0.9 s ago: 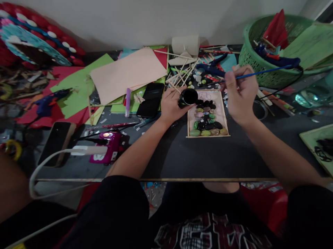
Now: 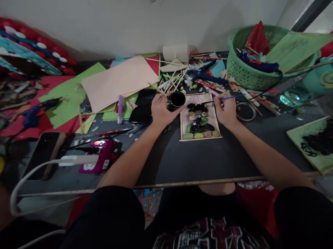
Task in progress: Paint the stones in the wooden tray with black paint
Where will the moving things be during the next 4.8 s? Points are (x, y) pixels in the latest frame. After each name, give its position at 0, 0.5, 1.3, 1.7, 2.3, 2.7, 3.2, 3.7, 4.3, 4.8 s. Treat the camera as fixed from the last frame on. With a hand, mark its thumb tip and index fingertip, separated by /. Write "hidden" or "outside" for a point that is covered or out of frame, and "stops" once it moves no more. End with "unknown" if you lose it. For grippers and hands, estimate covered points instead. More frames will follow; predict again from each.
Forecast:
right hand: (215, 97)/(214, 105) (213, 98)/(215, 104) (211, 97)/(212, 103) (216, 97)/(216, 104) (217, 92)/(221, 102) (215, 92)/(219, 102) (221, 91)/(226, 104) (218, 92)/(224, 105) stops

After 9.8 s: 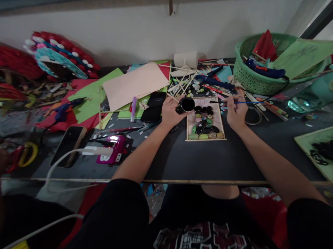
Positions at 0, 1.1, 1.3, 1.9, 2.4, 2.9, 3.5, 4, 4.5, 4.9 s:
small cup of black paint: (186, 106) (182, 103) (181, 102) (183, 103) (176, 98) (178, 99) (185, 102) stops
blue-handled paintbrush: (235, 102) (199, 97) (195, 94) (210, 88) (223, 93) (217, 97) (215, 99) (219, 98) (215, 100) (220, 99)
left hand: (193, 113)/(185, 97) (188, 106)/(179, 95) (188, 106)/(180, 95) (188, 107)/(179, 94) (185, 101)/(172, 94) (187, 103)/(174, 97) (193, 108)/(180, 98) (191, 106)/(178, 102) stops
right hand: (231, 96)/(227, 104) (187, 100)/(191, 100) (182, 98)/(187, 97) (196, 89)/(197, 92) (221, 89)/(221, 95) (206, 98)/(210, 105) (205, 102)/(207, 105) (211, 97)/(212, 103) (207, 103)/(208, 105) (212, 98)/(213, 104)

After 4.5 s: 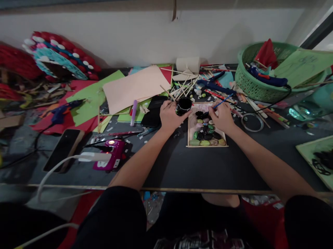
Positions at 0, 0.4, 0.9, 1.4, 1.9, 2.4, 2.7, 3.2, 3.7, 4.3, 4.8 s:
small cup of black paint: (184, 106) (185, 106) (185, 107) (185, 107) (186, 107) (186, 107) (186, 107) (186, 108) (185, 108) (186, 108) (192, 113)
blue-handled paintbrush: (217, 106) (223, 105) (220, 107) (221, 107) (222, 107) (218, 104) (218, 103) (222, 101) (225, 103) (222, 102) (217, 113)
left hand: (193, 111)/(179, 105) (193, 112)/(180, 105) (193, 112)/(181, 105) (193, 112)/(181, 105) (193, 113)/(181, 104) (193, 113)/(182, 103) (193, 113)/(182, 103) (193, 114)/(181, 103) (193, 114)/(182, 103) (194, 114)/(181, 103) (195, 118)/(187, 103)
right hand: (208, 108)/(210, 111) (215, 104)/(215, 109) (207, 108)/(212, 113) (211, 109)/(215, 114) (211, 106)/(214, 113) (207, 103)/(211, 110) (207, 103)/(211, 109) (211, 103)/(215, 108) (214, 105)/(219, 111) (213, 104)/(215, 108) (201, 110)/(204, 114)

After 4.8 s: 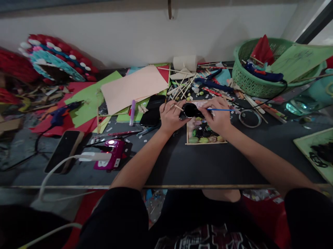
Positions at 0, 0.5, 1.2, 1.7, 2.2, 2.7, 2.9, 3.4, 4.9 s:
small cup of black paint: (190, 111) (189, 110) (184, 106) stops
blue-handled paintbrush: (214, 109) (231, 100) (230, 108) (226, 109) stops
right hand: (198, 108)/(202, 111) (216, 97)/(216, 104) (217, 107)/(217, 113) (216, 108)/(216, 113) (223, 106)/(221, 110) (219, 107)/(221, 110) (216, 109)/(218, 112) (218, 107)/(220, 112) (214, 110)/(217, 113)

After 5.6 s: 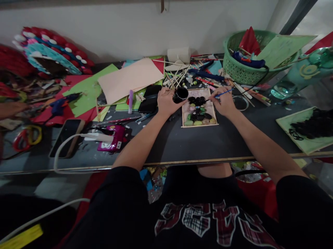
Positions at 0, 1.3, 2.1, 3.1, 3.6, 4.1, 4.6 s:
blue-handled paintbrush: (217, 95) (217, 93) (213, 92) (207, 83) (208, 80) (204, 82) hidden
right hand: (206, 98)/(209, 100) (207, 91)/(210, 96) (205, 93)/(210, 97) (203, 89)/(207, 88) (199, 87)/(204, 87) (198, 83)/(203, 85) unknown

